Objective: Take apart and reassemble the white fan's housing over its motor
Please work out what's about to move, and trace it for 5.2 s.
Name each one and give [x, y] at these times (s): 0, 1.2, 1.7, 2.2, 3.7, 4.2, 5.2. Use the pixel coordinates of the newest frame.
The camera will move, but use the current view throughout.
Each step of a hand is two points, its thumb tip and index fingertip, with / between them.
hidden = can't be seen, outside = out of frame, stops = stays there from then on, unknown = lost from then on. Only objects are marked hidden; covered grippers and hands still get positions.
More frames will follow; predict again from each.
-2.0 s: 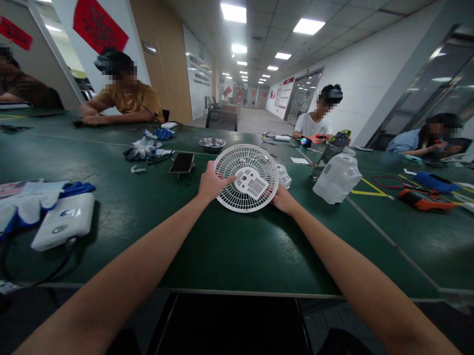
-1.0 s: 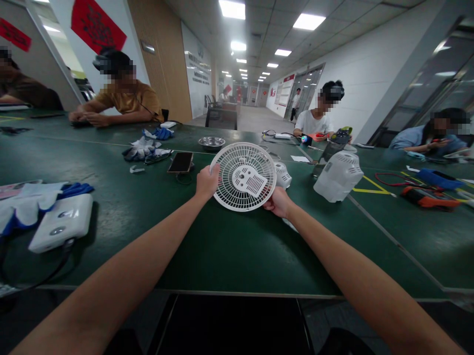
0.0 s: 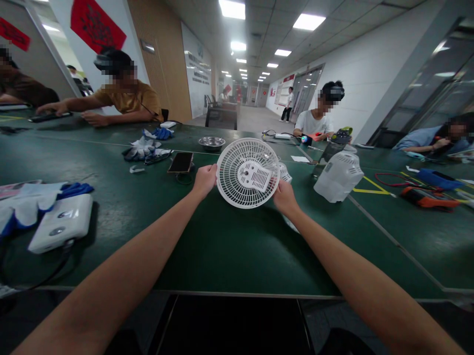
white round fan grille with motor: [248, 174] [245, 188] [243, 194] [242, 196] [243, 197] [244, 197] [241, 204]
small white vented motor cover: [285, 175] [285, 175] [285, 175] [285, 175] [277, 168] [269, 167] [256, 182]
left hand: [216, 164]/[218, 175] [221, 172]/[223, 167] [222, 181]/[225, 172] [224, 178]/[225, 176] [222, 178]/[226, 177] [226, 181]/[233, 172] [235, 187]/[240, 181]
right hand: [270, 178]/[265, 186] [271, 179]/[276, 189] [269, 184]/[274, 193] [268, 187]/[272, 195] [287, 168]/[276, 170] [268, 178]/[279, 162] [261, 194]/[262, 167]

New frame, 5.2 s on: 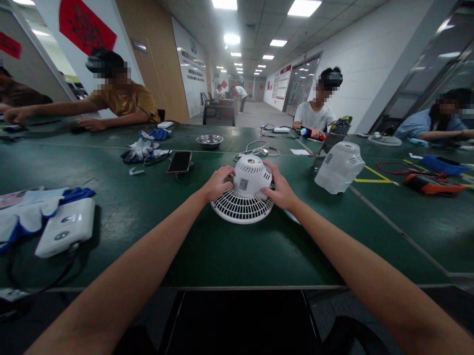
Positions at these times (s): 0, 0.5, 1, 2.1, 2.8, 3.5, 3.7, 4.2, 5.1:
left hand: [234, 183]/[240, 178] [244, 190]/[241, 177] [244, 190]/[241, 176] [248, 197]/[242, 155] [248, 196]/[246, 160] [241, 182]/[235, 160] [228, 171]/[228, 168] [227, 171]/[224, 183] [225, 172]/[222, 185]

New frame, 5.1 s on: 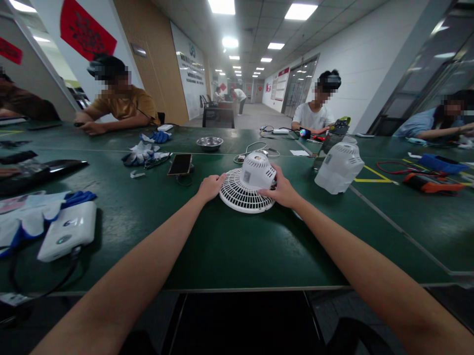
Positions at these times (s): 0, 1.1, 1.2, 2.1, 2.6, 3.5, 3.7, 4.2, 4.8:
white round fan grille with motor: [246, 193] [246, 190] [247, 180] stops
small white vented motor cover: [258, 172] [261, 169] [267, 162] [287, 168] [296, 171] stops
large translucent white plastic housing: [338, 168] [338, 168] [338, 168] [338, 168] [338, 168] [332, 164] [333, 164] [332, 162] [329, 143]
left hand: [226, 174]/[222, 187] [220, 167]/[222, 182] [214, 161]/[222, 171] [236, 180]/[234, 179] stops
right hand: [259, 192]/[267, 163] [262, 187]/[271, 161] [268, 176]/[274, 160] unknown

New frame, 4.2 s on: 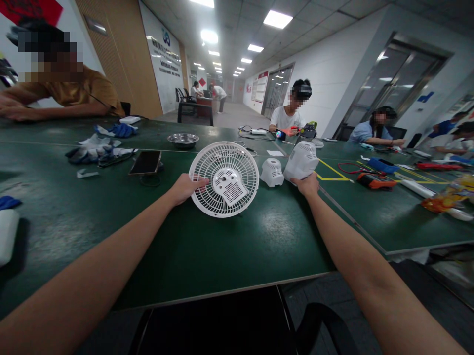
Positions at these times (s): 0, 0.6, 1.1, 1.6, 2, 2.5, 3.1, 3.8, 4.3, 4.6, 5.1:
small white vented motor cover: [272, 173] [272, 173] hidden hidden hidden hidden hidden [262, 168] [258, 168] [246, 166] [246, 166]
large translucent white plastic housing: [301, 162] [298, 144] [281, 156] [293, 160] [301, 161] [304, 163] [307, 161] [303, 167] stops
left hand: [209, 182]/[207, 181] [210, 181]/[208, 181] [209, 181]/[208, 181] [210, 181]/[208, 181] [210, 181]/[208, 181] [209, 181]/[208, 181] [209, 181]/[208, 181] [210, 181]/[208, 181] [210, 181]/[207, 182] [209, 180]/[207, 177] [204, 171]/[202, 170]
right hand: [291, 180]/[309, 174] [282, 163]/[300, 160] [272, 171]/[289, 166] [288, 169]/[308, 158] [302, 163]/[323, 152] [305, 159]/[325, 151] [309, 159]/[332, 148] [258, 178]/[271, 166] [261, 171]/[264, 168] [244, 177]/[242, 191] [239, 176]/[233, 180]

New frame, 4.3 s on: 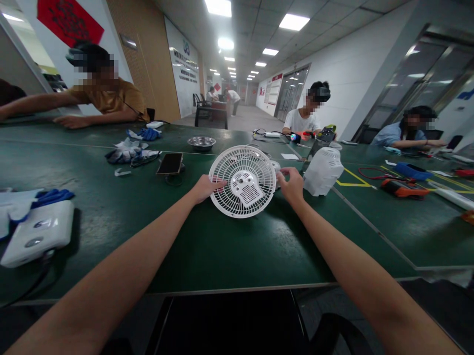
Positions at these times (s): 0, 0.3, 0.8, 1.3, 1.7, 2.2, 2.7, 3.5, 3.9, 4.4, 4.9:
white round fan grille with motor: [242, 181] [242, 181] [239, 176] [234, 196] [236, 197] stops
left hand: [227, 183]/[225, 184] [226, 182]/[225, 179] [223, 173]/[220, 172] [216, 166]/[220, 180] [223, 176]/[222, 182] stops
right hand: [277, 174]/[279, 172] [261, 180]/[258, 193] [256, 179]/[250, 183] [253, 199]/[263, 181] [257, 193]/[258, 180] [259, 182]/[256, 179] [257, 182]/[256, 182] [255, 182]/[255, 182] [256, 184]/[257, 181] [256, 183]/[258, 181] [261, 179]/[264, 178]

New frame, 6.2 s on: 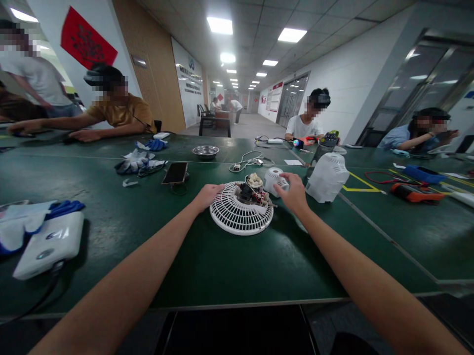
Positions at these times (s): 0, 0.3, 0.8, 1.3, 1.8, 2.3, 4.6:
small white vented motor cover: [275, 180] [270, 179] [268, 176] [274, 179] [271, 173] [256, 175] [249, 189]
left hand: [227, 185]/[224, 194] [226, 184]/[224, 194] [229, 184]/[224, 194] [226, 184]/[225, 194] [226, 185]/[225, 193] [221, 185]/[220, 182] [243, 204]/[239, 189]
right hand: [275, 185]/[278, 175] [277, 191]/[286, 174] [263, 190]/[263, 182] [273, 192]/[284, 177] [284, 178]/[277, 179] [269, 189]/[270, 173] [255, 202]/[257, 178]

